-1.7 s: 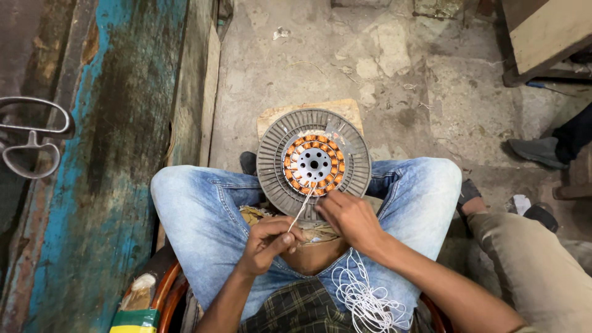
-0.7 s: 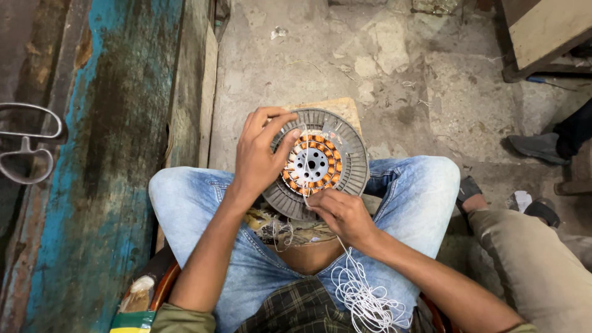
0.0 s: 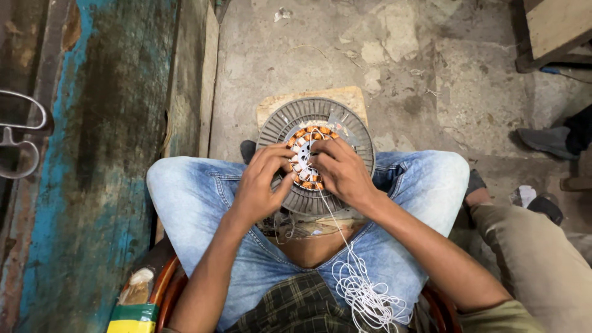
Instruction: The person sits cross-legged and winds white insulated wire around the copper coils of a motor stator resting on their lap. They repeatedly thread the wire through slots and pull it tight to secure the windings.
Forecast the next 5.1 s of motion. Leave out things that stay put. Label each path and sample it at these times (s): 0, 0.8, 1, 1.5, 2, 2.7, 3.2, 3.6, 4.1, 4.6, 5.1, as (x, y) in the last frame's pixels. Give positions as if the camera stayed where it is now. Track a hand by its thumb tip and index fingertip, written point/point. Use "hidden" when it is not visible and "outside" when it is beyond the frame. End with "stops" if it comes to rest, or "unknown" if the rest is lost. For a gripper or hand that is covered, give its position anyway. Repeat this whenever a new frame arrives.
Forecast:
white insulated wire: (363, 292) (365, 299) (365, 300) (366, 304) (365, 300) (368, 299) (371, 298) (370, 296) (374, 301) stops
left hand: (294, 174)/(288, 169) (311, 197)/(313, 182) (311, 201)/(311, 180) (310, 201)/(313, 180) (311, 201)/(312, 180) (310, 198)/(316, 180) (311, 196)/(313, 182) (308, 196)/(316, 181) (308, 198)/(313, 184) (305, 236)/(308, 227) (316, 232)/(316, 216)
right hand: (317, 166)/(320, 163) (313, 149)/(318, 147) (312, 153)/(316, 146) (321, 209)/(329, 208) (322, 222)/(344, 216) (309, 235)/(308, 236) (311, 235)/(308, 236) (307, 235)/(305, 237) (316, 235)/(318, 232) (349, 202)/(347, 209) (324, 224)/(322, 215)

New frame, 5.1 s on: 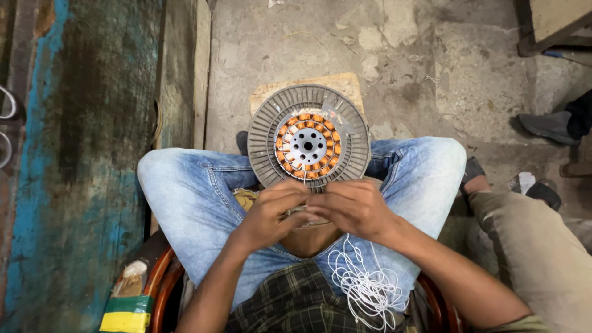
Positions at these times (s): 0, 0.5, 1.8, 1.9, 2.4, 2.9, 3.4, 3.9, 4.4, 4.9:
white insulated wire: (364, 285) (363, 285) (358, 280) (359, 280) (363, 281) (367, 280) (364, 276) (366, 276) (366, 277) (367, 271)
left hand: (309, 218)/(310, 202) (243, 181)/(232, 158) (291, 177)/(287, 148) (304, 184)/(308, 183) (307, 183)/(302, 157) (207, 128)/(178, 106) (164, 122)/(153, 110) (315, 184)/(315, 174) (318, 190)/(319, 181) (285, 173)/(273, 144)
right hand: (317, 209)/(315, 200) (332, 188)/(332, 180) (325, 178)/(324, 169) (321, 177)/(319, 168) (327, 171)/(328, 163) (369, 135)/(366, 130) (420, 90)/(417, 85) (333, 177)/(327, 170) (336, 182)/(326, 178) (345, 167)/(337, 162)

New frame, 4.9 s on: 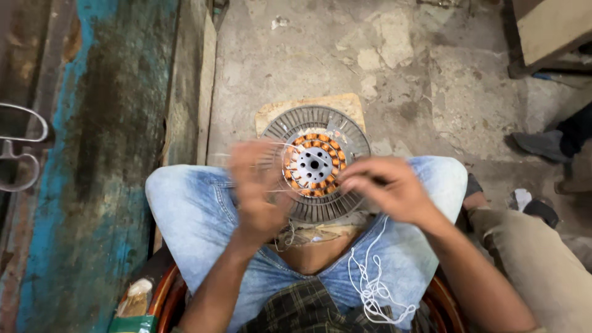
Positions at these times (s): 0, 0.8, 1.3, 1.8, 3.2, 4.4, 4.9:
white insulated wire: (373, 289) (370, 303) (368, 302) (358, 271) (338, 217) stops
left hand: (292, 188)/(282, 160) (295, 187)/(307, 186) (323, 230)/(321, 203) (236, 130)/(230, 114) (216, 99)/(214, 92) (213, 92)/(212, 87) (211, 91)/(212, 85)
right hand: (350, 184)/(343, 178) (339, 188)/(333, 181) (327, 207)/(322, 199) (323, 183)/(322, 178) (290, 202)/(284, 206) (264, 280)/(269, 275) (267, 244)/(270, 240)

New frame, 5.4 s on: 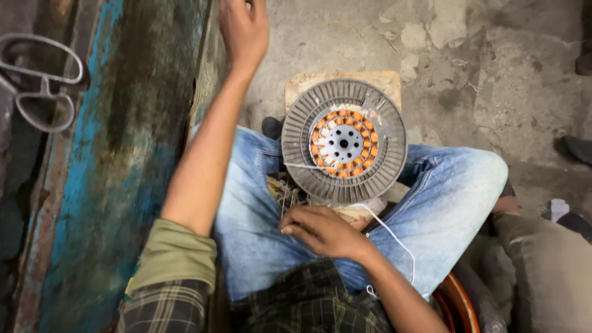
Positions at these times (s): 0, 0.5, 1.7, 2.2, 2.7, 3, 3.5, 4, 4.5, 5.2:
white insulated wire: (363, 206) (365, 202) (370, 194) (368, 193) (330, 168) (365, 214) (326, 229) (359, 194) (351, 151) (325, 120)
left hand: outside outside outside (237, 7)/(240, 7) (172, 43)/(190, 47) (217, 116)/(233, 115) (294, 240)/(299, 230) (338, 215)/(340, 162) (198, 108)/(180, 95) (218, 89)/(232, 91)
right hand: (286, 232)/(286, 229) (289, 231)/(292, 227) (288, 228)/(292, 224) (291, 223)/(294, 220) (342, 170)/(335, 176) (271, 201)/(275, 196) (353, 220)/(348, 216) (362, 200)/(359, 194) (454, 186)/(452, 182) (428, 163)/(429, 160)

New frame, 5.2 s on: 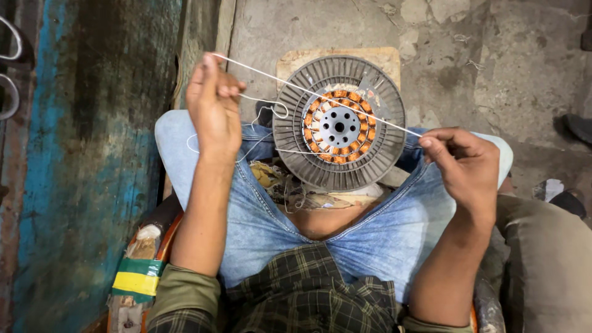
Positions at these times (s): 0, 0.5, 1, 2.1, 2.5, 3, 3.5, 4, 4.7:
white insulated wire: (319, 96) (299, 110) (338, 172) (381, 192) (357, 189) (349, 189) (349, 181) (351, 182) (355, 175)
left hand: (208, 61)/(223, 64) (316, 143)/(315, 121) (311, 192)/(316, 193) (360, 184)/(360, 172) (347, 172)/(343, 164) (340, 158)/(335, 151) (328, 158)/(325, 149) (329, 156)/(326, 149) (317, 154)/(329, 142)
right hand: (424, 141)/(425, 139) (367, 190)/(364, 184) (381, 162)/(378, 151) (381, 184)/(384, 176) (365, 174)/(373, 149) (359, 158)/(363, 152) (362, 144)/(365, 141) (357, 138)/(355, 133) (354, 128)/(352, 123)

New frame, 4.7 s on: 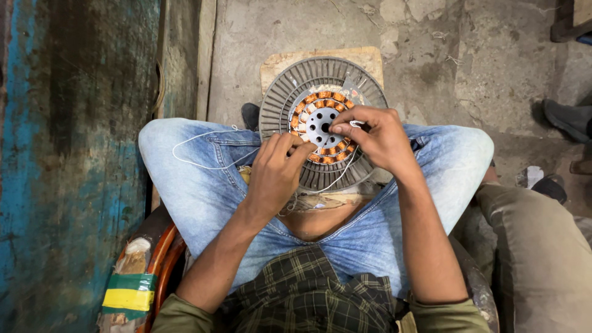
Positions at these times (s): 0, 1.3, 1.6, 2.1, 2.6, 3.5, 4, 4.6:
white insulated wire: (340, 176) (335, 179) (329, 184) (307, 175) (315, 155) (307, 153) (308, 152) (312, 153)
left hand: (301, 158)/(312, 145) (317, 171)/(318, 155) (317, 170)/(315, 162) (307, 213)/(310, 213) (303, 173)/(318, 175) (298, 163)/(306, 170) (301, 166)/(308, 174) (305, 170)/(313, 176)
right hand: (336, 129)/(334, 124) (329, 144)/(328, 135) (322, 161)/(326, 145) (326, 226)/(322, 225) (369, 176)/(366, 166) (320, 173)/(337, 173) (326, 170)/(324, 162) (326, 186)/(342, 181)

